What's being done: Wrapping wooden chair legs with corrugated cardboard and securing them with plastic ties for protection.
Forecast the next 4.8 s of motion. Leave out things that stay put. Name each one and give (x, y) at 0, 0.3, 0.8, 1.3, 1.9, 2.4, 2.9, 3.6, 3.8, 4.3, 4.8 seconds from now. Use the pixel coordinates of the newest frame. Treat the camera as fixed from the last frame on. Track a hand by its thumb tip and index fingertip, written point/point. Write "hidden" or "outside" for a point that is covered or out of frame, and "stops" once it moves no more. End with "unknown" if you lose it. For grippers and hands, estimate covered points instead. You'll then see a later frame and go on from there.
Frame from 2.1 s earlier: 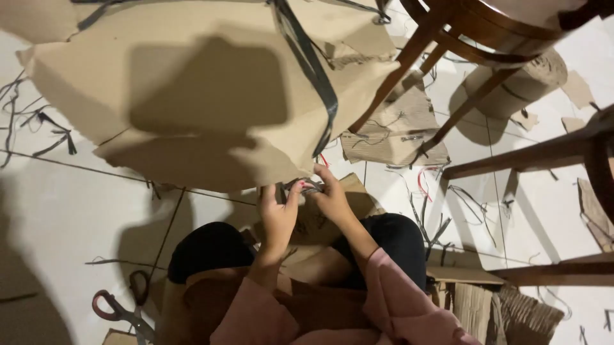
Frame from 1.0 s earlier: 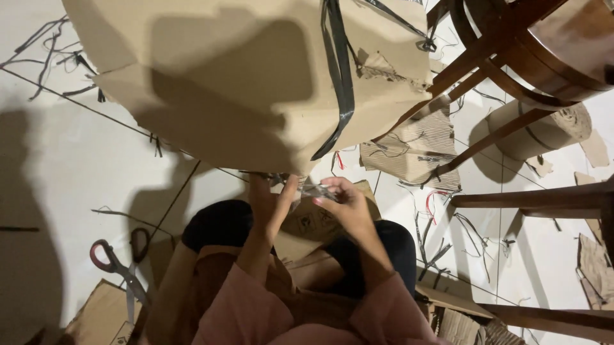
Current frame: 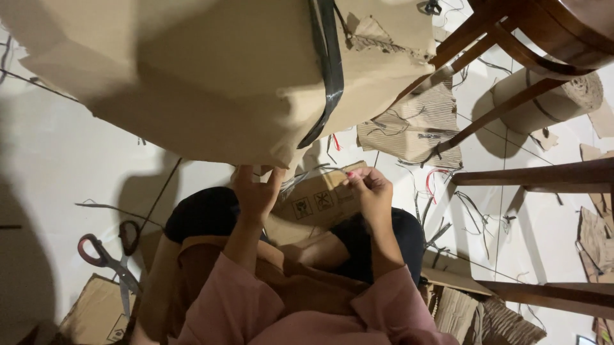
black plastic tie: (312, 172) (345, 145) (310, 165) (311, 156) (305, 152) (293, 167) (305, 165) (299, 176) (297, 175) (287, 172) (289, 163)
left hand: (275, 166)/(269, 155) (274, 165)/(266, 153) (279, 163)/(274, 160) (265, 153)/(267, 151) (264, 147)/(258, 150) (289, 163)/(285, 164) (293, 157)/(286, 168) (282, 165)/(277, 186) (283, 164)/(271, 189) (267, 159)/(269, 169) (260, 157)/(266, 168)
right hand: (348, 172)/(350, 174) (354, 148)/(353, 154) (290, 173)/(300, 146) (284, 158)/(291, 137) (273, 147)/(306, 146) (296, 160)/(298, 154) (312, 180)/(305, 183) (298, 176)/(299, 155) (287, 169)/(287, 155) (289, 171)/(283, 173) (295, 170)/(278, 167)

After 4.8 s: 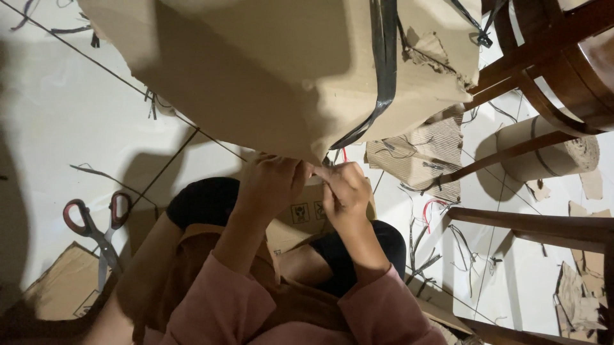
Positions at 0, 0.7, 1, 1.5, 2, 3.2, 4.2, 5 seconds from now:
black plastic tie: (324, 165) (313, 175) (314, 174) (318, 173) (320, 174) (326, 174) (323, 170) (325, 168)
left hand: (297, 153)/(299, 166) (302, 172)/(301, 172) (286, 172)/(295, 175) (315, 216)/(321, 220) (305, 177)/(310, 199) (318, 195)/(323, 164) (303, 169)/(309, 179) (308, 166)/(310, 160)
right hand: (329, 173)/(314, 166) (317, 173)/(314, 175) (331, 158)/(331, 163) (329, 153)/(335, 163) (343, 148)/(340, 153) (346, 170)/(346, 178) (339, 162)/(335, 165) (365, 199)/(363, 212)

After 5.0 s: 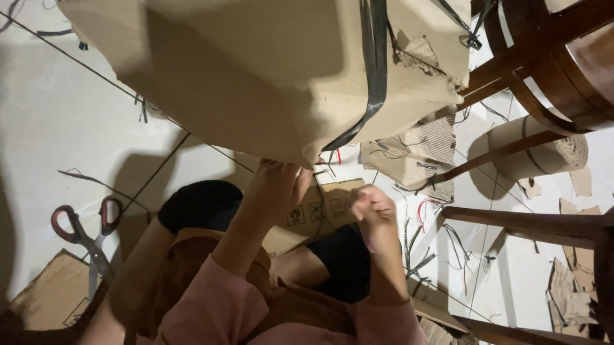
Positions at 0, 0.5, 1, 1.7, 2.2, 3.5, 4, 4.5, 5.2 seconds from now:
black plastic tie: (324, 167) (326, 170) (317, 176) (313, 175) (312, 175) (343, 145) stops
thin black plastic tie: hidden hidden hidden hidden hidden hidden (328, 178) (324, 167) (313, 171)
left hand: (307, 165)/(309, 159) (308, 165)/(305, 168) (307, 165)/(301, 175) (310, 167)/(295, 160) (307, 176)/(300, 148) (306, 229)/(303, 233) (306, 235)/(299, 218) (263, 167)/(257, 178) (279, 170)/(283, 171)
right hand: (364, 198)/(362, 211) (325, 188)/(329, 183) (326, 175)/(320, 176) (316, 170)/(313, 172) (312, 174)/(314, 180) (340, 207)/(342, 202) (329, 189)/(332, 190) (331, 164)/(332, 163) (318, 169)/(315, 172)

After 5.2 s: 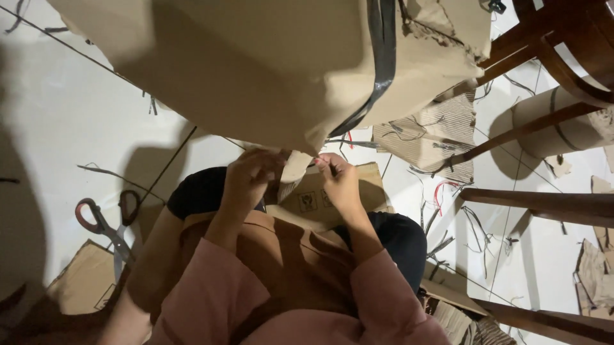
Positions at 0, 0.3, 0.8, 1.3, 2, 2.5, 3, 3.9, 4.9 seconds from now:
thin black plastic tie: (313, 163) (310, 168) (304, 176) (304, 170) (299, 162) (296, 166) (298, 170) (300, 168) (309, 168)
left hand: (278, 164)/(282, 164) (302, 177)/(301, 177) (300, 170)/(305, 172) (296, 170)/(307, 165) (299, 164)/(294, 159) (288, 166)/(283, 163) (297, 173)/(298, 175) (282, 166)/(287, 174) (309, 168)/(305, 167)
right hand: (318, 161)/(315, 164) (310, 172)/(307, 170) (302, 184)/(301, 185) (311, 179)/(308, 171) (307, 175)/(296, 173) (301, 171)/(300, 175) (301, 176)/(300, 177) (319, 151)/(319, 159) (315, 175)/(315, 176)

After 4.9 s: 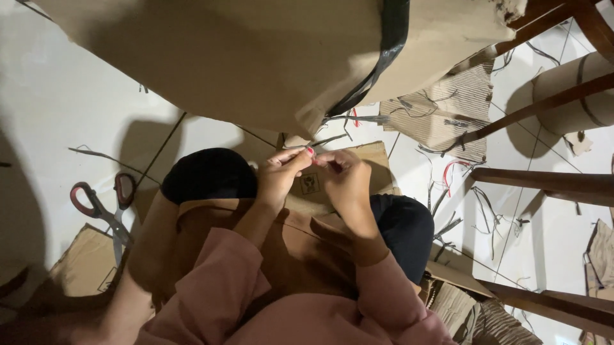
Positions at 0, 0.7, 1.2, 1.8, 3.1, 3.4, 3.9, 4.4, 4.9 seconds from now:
left hand: (311, 153)/(307, 152) (311, 154)/(309, 153) (310, 158)/(307, 152) (307, 159)/(306, 151) (308, 160)/(304, 150) (300, 160)/(300, 152) (309, 188)/(313, 184) (301, 208)/(306, 205) (380, 234)/(390, 235)
right hand: (317, 162)/(317, 163) (316, 155)/(315, 151) (310, 154)/(310, 156) (308, 152)/(311, 148) (313, 153)/(311, 151) (318, 141)/(316, 146) (320, 144)/(325, 133) (370, 211)/(371, 208) (382, 240)/(383, 240)

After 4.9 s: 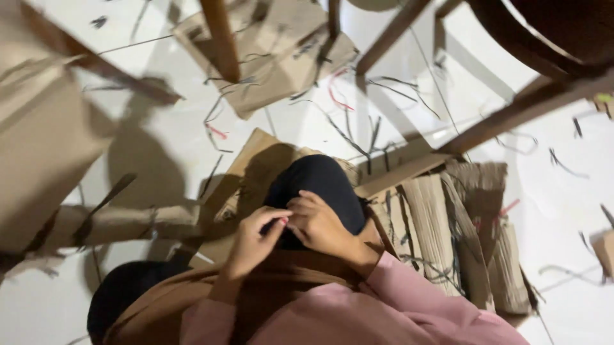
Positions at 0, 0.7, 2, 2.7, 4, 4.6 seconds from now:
bunch of black plastic ties: (422, 268) (422, 268) (422, 268) (387, 241) (247, 224) (225, 219)
curled corrugated cardboard piece: (429, 220) (429, 220) (423, 200) (427, 232) stops
left hand: (283, 222)/(291, 215) (385, 228)/(394, 223) (367, 240)/(361, 239) (369, 242)/(366, 239) (241, 253)/(241, 234) (195, 258)/(191, 247)
right hand: (288, 225)/(291, 223) (398, 238)/(398, 235) (422, 240)/(443, 226) (396, 251)/(395, 243) (274, 223)/(254, 218) (251, 204)/(243, 189)

